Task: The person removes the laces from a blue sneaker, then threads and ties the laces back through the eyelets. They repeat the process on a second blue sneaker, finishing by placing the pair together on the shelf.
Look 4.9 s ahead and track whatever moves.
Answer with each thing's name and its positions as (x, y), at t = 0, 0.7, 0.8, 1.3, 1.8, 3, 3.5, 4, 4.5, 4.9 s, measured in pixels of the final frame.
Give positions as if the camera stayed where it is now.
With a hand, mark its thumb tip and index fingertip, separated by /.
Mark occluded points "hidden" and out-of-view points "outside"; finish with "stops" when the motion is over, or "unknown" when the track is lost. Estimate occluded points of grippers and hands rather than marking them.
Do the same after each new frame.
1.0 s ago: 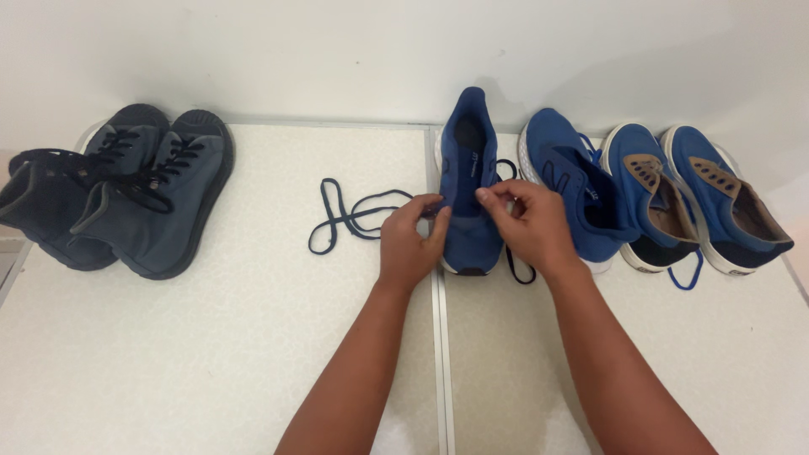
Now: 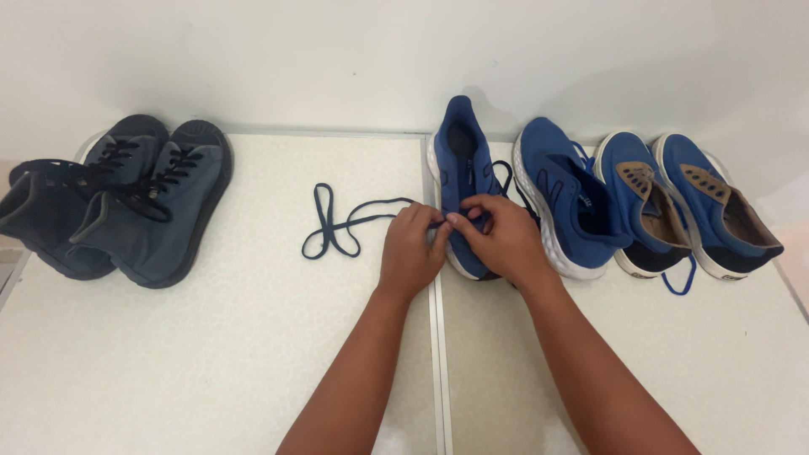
blue running sneaker with white sole: (465, 190) (469, 192) (470, 193) (455, 197) (446, 186) (463, 197) (485, 196) (495, 194) (495, 196) (516, 195)
dark navy shoelace: (348, 222) (353, 239) (353, 239) (353, 239) (353, 239) (353, 239) (353, 239) (353, 239) (454, 176) (470, 175)
left hand: (450, 224)/(441, 221) (407, 223)/(391, 197) (408, 225)/(391, 199) (386, 194)/(376, 194) (429, 207)/(405, 186) (455, 196)/(433, 181) (476, 190)/(462, 178) (332, 192)/(283, 200) (465, 191)/(447, 179) (493, 191)/(465, 178)
right hand: (455, 221)/(466, 207) (444, 204)/(469, 174) (436, 194)/(468, 151) (446, 188)/(447, 160) (484, 165)/(460, 163) (520, 199)/(508, 188) (561, 157)/(538, 147) (537, 160)/(542, 141) (549, 192)/(579, 170) (572, 194)/(582, 166)

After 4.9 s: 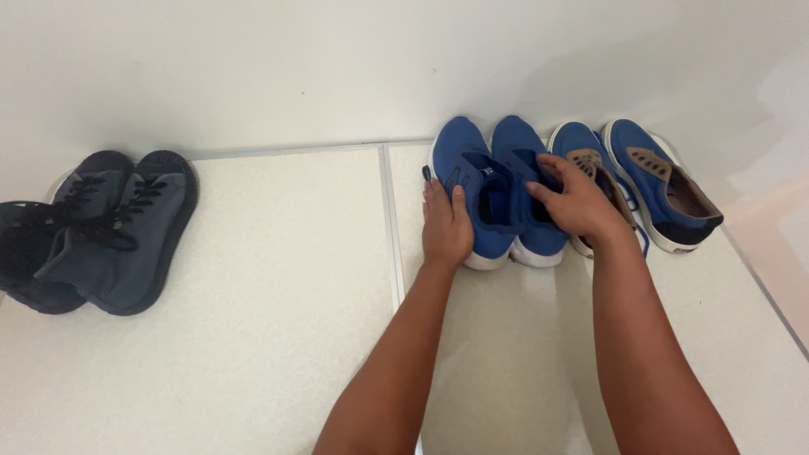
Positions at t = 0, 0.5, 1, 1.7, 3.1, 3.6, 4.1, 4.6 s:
dark navy shoelace: (427, 176) (434, 183) (445, 219) (445, 219) hidden hidden hidden hidden
dark gray high-top sneaker: (129, 238) (129, 238) (129, 238) (129, 238) (218, 244) (347, 228) (352, 210) (349, 206)
dark gray high-top sneaker: (57, 234) (57, 234) (57, 234) (57, 234) (208, 174) (405, 207) (413, 202) (408, 200)
left hand: (457, 189)/(432, 179) (466, 194)/(437, 182) (442, 175)/(424, 166) (246, 189)/(224, 179) (161, 213)/(179, 206) (331, 166)/(345, 157) (331, 163)/(320, 139) (330, 191)/(318, 180)
right hand: (530, 186)/(539, 157) (561, 187)/(544, 153) (468, 160)/(456, 146) (256, 189)/(245, 179) (249, 120)/(260, 107) (406, 148)/(412, 164) (414, 168)/(428, 191) (377, 203)/(415, 195)

